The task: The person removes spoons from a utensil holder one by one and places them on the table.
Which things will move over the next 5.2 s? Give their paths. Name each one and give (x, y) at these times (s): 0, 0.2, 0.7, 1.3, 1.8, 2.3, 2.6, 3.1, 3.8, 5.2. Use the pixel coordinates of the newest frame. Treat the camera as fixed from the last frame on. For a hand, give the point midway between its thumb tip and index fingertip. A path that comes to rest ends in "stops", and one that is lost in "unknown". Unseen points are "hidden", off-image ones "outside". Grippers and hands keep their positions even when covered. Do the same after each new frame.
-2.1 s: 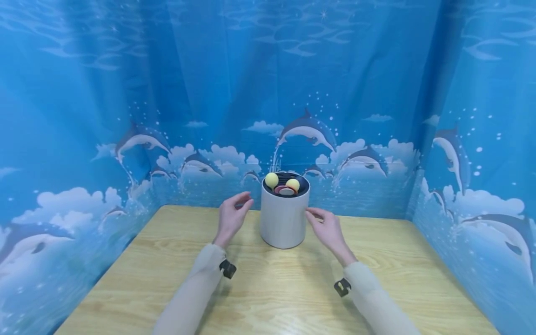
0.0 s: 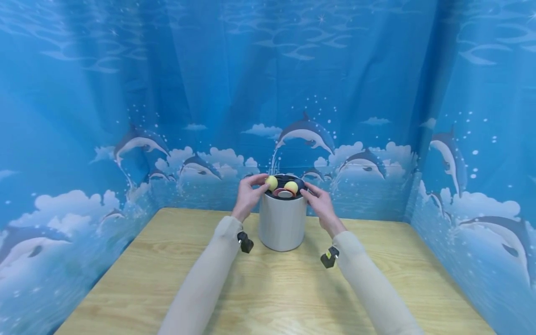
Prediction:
yellow long-handled spoon: (271, 183) (271, 182) (269, 176) (265, 165) (255, 155) (239, 149) (236, 154) (236, 175) (237, 197) (242, 244)
left hand: (268, 179) (269, 178) (267, 172) (265, 163) (254, 154) (238, 147) (234, 152) (234, 173) (234, 196) (243, 243)

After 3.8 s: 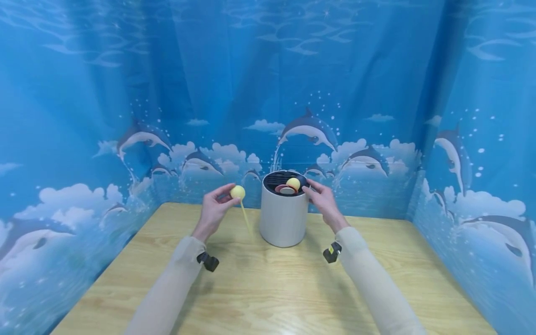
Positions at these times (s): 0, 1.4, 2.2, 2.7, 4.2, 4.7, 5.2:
yellow long-handled spoon: (239, 194) (245, 240) (243, 246) (243, 246) (241, 258) stops
left hand: (236, 192) (245, 239) (243, 245) (242, 246) (244, 217) (254, 202) (267, 191)

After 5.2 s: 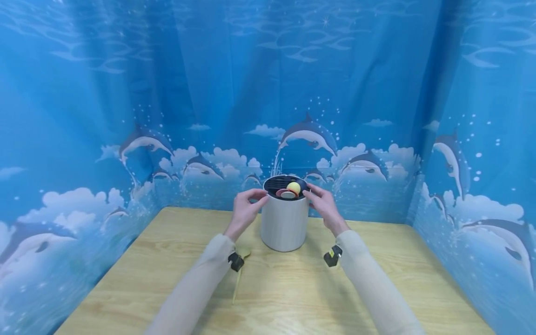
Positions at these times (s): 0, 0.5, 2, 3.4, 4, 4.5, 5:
pink long-handled spoon: (280, 192) (280, 191) (273, 181) (263, 167) (256, 159) (246, 154) (232, 158)
left hand: (268, 194) (280, 192) (272, 177) (268, 162) (260, 154) (248, 149) (234, 153)

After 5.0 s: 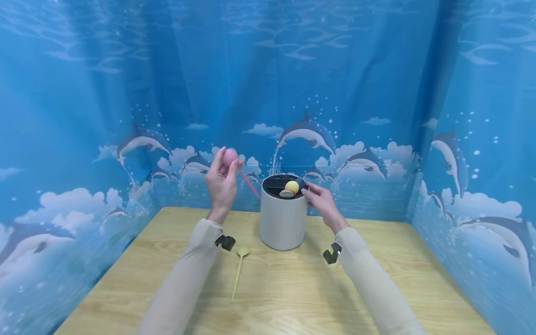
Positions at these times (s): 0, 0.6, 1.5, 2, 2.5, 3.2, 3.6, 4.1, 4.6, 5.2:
pink long-handled spoon: (230, 157) (229, 174) (229, 199) (230, 213) (231, 227) (231, 243) (230, 246) stops
left hand: (232, 153) (232, 171) (231, 197) (232, 211) (232, 227) (234, 242) (232, 245) stops

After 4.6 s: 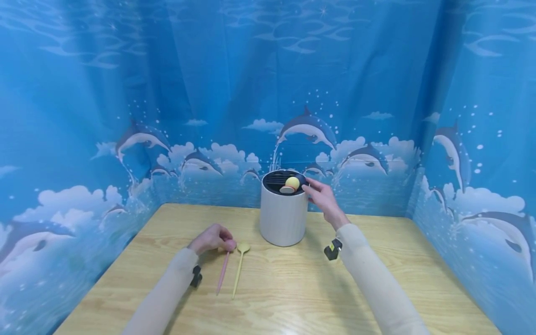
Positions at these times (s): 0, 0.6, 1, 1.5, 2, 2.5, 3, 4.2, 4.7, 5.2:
grey long-handled spoon: (286, 190) (286, 190) (286, 190) (286, 190) (286, 190) (286, 190) (286, 190) (284, 187) (279, 176) (269, 171)
left hand: (232, 246) (233, 244) (232, 232) (236, 217) (249, 205) (263, 195) (274, 190) (280, 184) (276, 174) (267, 172)

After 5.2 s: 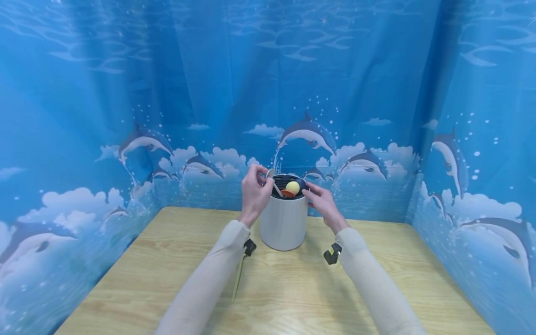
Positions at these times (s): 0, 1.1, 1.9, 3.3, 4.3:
grey long-handled spoon: (270, 175) (272, 172) (266, 165) (246, 169) (231, 193)
left hand: (268, 175) (277, 170) (270, 160) (250, 166) (235, 191)

